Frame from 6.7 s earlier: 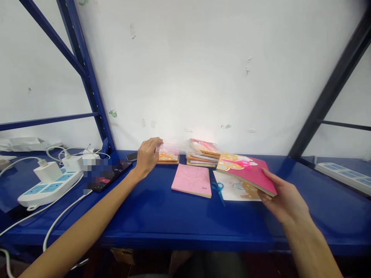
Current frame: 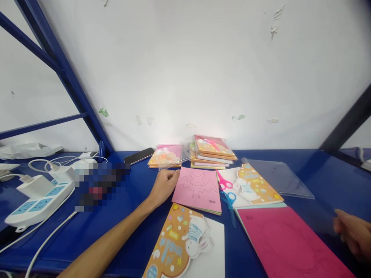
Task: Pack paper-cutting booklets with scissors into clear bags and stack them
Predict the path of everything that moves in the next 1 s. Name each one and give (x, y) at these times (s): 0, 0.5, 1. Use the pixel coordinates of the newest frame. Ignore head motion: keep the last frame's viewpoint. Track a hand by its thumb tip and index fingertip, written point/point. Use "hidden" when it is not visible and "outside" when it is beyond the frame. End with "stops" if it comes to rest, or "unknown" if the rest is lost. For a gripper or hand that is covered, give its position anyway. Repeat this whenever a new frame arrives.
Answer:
left hand: (181, 170)/(172, 183) (181, 174)/(170, 186) (181, 179)/(169, 188)

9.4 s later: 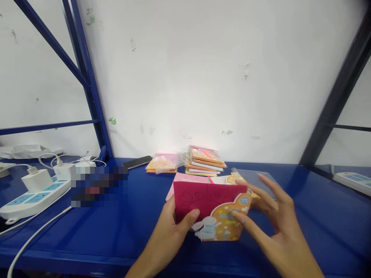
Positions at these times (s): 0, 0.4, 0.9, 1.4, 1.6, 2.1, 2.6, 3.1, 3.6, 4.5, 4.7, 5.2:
magenta paper-cutting booklet: (210, 208) (213, 210) (211, 210) (147, 171) (145, 170) (151, 172) (184, 190) (165, 178) (166, 178) (171, 189) stops
orange and white rabbit cover card: (226, 219) (226, 219) (224, 216) (164, 171) (162, 169) (168, 173) (203, 195) (182, 179) (184, 182) (185, 196) (186, 196) (186, 199)
flat clear plastic bag: (260, 183) (260, 183) (260, 183) (260, 183) (264, 184) (295, 158) (253, 196) (252, 194) (259, 213) hidden hidden (271, 212)
left hand: (201, 207)/(197, 193) (213, 220)/(202, 191) (208, 211)/(204, 196) (158, 174)/(149, 164) (158, 175)/(148, 162) (162, 176)/(152, 163) (183, 195)/(174, 183) (170, 181)/(160, 176) (172, 185)/(164, 170) (172, 193)/(169, 177) stops
right hand: (239, 211)/(254, 177) (231, 207)/(242, 179) (245, 199)/(227, 186) (255, 161)/(258, 166) (252, 174)/(258, 175) (311, 144)/(321, 143) (247, 165)/(251, 162) (251, 165)/(252, 163) (255, 166)/(252, 163) (262, 157)/(258, 161) (261, 160)/(256, 161) (259, 163)/(255, 162)

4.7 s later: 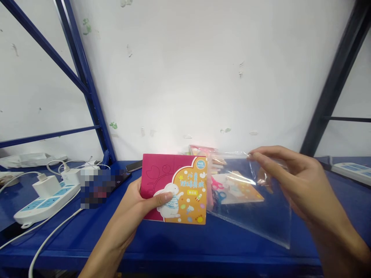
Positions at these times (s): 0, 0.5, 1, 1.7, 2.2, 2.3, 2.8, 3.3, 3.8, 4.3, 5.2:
magenta paper-cutting booklet: (174, 188) (174, 190) (168, 175) (178, 184) (161, 172) (160, 172) (159, 171) (166, 174) (173, 183) (174, 184) (178, 193)
orange and white rabbit cover card: (187, 193) (187, 195) (184, 177) (195, 188) (182, 173) (181, 172) (179, 169) (184, 174) (188, 186) (188, 188) (191, 199)
flat clear plastic bag: (250, 195) (250, 196) (246, 197) (238, 186) (247, 190) (247, 190) (244, 190) (240, 193) (239, 196) (237, 198) (241, 204)
left hand: (176, 190)/(172, 177) (176, 190)/(172, 177) (174, 180)/(161, 164) (183, 188)/(173, 176) (168, 182)/(152, 167) (168, 181)/(153, 164) (169, 179)/(154, 163) (174, 181)/(160, 164) (173, 190)/(168, 172) (175, 190)/(168, 175) (177, 196)/(176, 179)
right hand: (253, 155)/(250, 156) (253, 158)/(249, 158) (256, 155)/(252, 156) (256, 148)/(253, 146) (262, 148)/(259, 147) (259, 149)/(257, 147) (257, 148)/(253, 147) (254, 151)/(250, 148) (253, 153)/(250, 152) (251, 156)/(248, 155) (255, 160)/(253, 160)

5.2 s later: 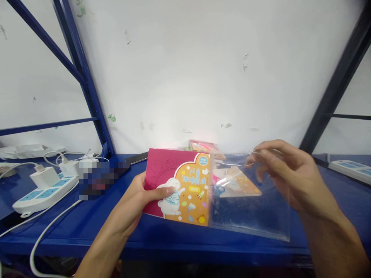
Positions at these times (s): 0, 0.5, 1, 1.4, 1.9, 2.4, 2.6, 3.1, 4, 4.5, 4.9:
magenta paper-cutting booklet: (177, 186) (178, 189) (179, 186) (175, 175) (191, 189) (195, 139) (200, 134) (186, 147) (178, 170) (180, 172) (185, 179)
orange and white rabbit cover card: (191, 192) (192, 194) (193, 191) (190, 182) (202, 196) (195, 163) (194, 153) (183, 164) (178, 187) (180, 186) (180, 192)
flat clear plastic bag: (249, 195) (250, 194) (246, 192) (232, 182) (250, 187) (205, 206) (194, 210) (185, 201) (180, 196) (181, 193) (183, 188)
left hand: (176, 188)/(176, 172) (176, 188)/(176, 172) (177, 188)/(175, 171) (175, 183)/(167, 169) (178, 191)/(181, 179) (170, 180)/(122, 141) (180, 179)/(179, 167) (169, 172)/(167, 156) (149, 162)/(156, 154) unknown
right hand: (258, 153)/(256, 153) (256, 153)/(254, 152) (251, 153)/(244, 149) (241, 159)/(238, 160) (228, 185)/(220, 172) (223, 160)/(217, 163) (224, 156)/(213, 151) (217, 160)/(205, 149) (210, 165)/(203, 159) stops

